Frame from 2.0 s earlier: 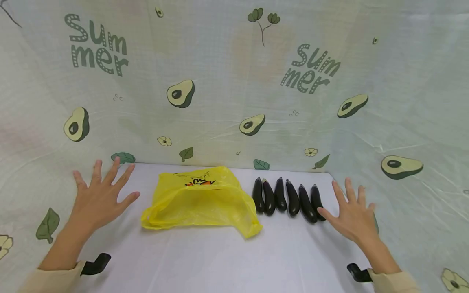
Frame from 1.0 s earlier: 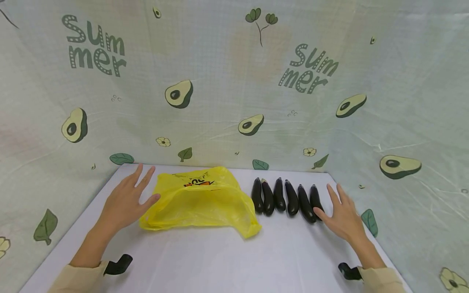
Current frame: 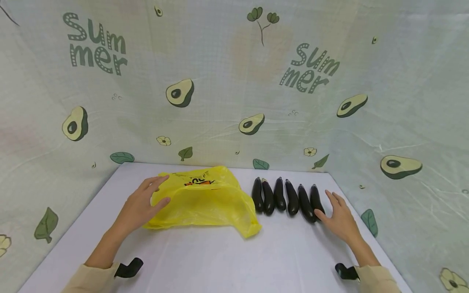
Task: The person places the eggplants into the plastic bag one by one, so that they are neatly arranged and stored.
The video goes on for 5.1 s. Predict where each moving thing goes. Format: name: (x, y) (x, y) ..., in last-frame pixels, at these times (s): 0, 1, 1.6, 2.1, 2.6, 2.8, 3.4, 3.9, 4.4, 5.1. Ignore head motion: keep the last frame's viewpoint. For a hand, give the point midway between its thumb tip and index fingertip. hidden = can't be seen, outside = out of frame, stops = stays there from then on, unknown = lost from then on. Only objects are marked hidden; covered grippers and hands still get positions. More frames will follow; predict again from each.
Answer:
left hand: (166, 191) (169, 205) (167, 203) stops

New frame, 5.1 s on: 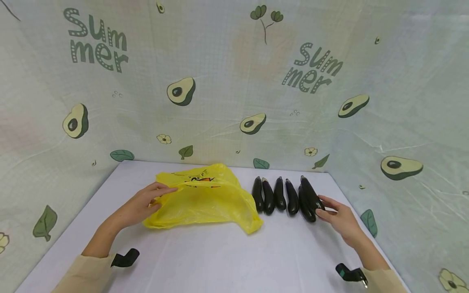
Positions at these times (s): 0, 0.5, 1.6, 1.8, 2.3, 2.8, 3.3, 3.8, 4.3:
dark purple eggplant: (311, 196) (299, 196) (269, 197) (264, 199) (248, 210) (240, 211) (235, 208) (231, 206) (231, 203)
right hand: (321, 205) (308, 206) (281, 210) (276, 213) (259, 222) (248, 223) (242, 219) (237, 216) (235, 211)

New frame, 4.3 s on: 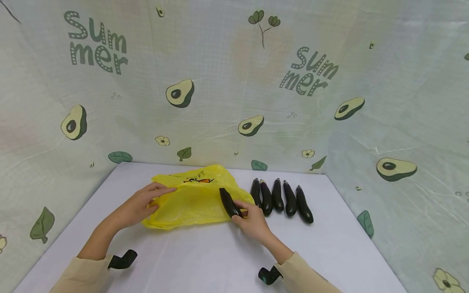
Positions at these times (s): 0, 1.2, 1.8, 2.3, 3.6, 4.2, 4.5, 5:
right hand: (233, 212) (233, 208) (235, 209) (235, 209) (234, 205) (236, 207) (243, 205) (280, 196)

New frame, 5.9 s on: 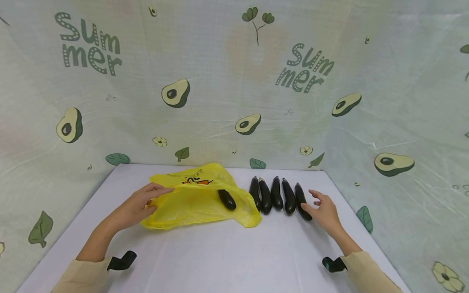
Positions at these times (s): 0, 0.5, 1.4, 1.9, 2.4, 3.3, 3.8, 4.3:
dark purple eggplant: (302, 201) (302, 201) (300, 201) (301, 202) (300, 202) (292, 193) (281, 192) (268, 193)
right hand: (309, 200) (309, 204) (307, 207) (308, 209) (309, 209) (301, 203) (291, 201) (282, 202)

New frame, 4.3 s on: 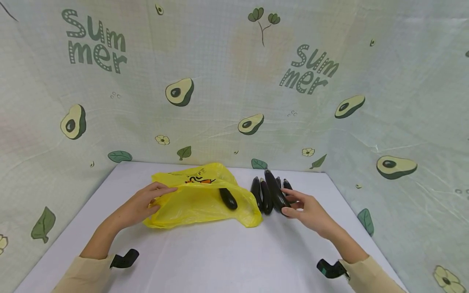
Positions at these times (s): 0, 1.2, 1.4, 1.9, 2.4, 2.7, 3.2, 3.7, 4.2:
dark purple eggplant: (276, 192) (256, 199) (252, 202) (247, 209) (244, 212) (242, 213) (240, 213) (236, 211) (232, 207)
right hand: (284, 202) (265, 211) (262, 214) (255, 220) (252, 223) (250, 224) (246, 224) (241, 221) (235, 217)

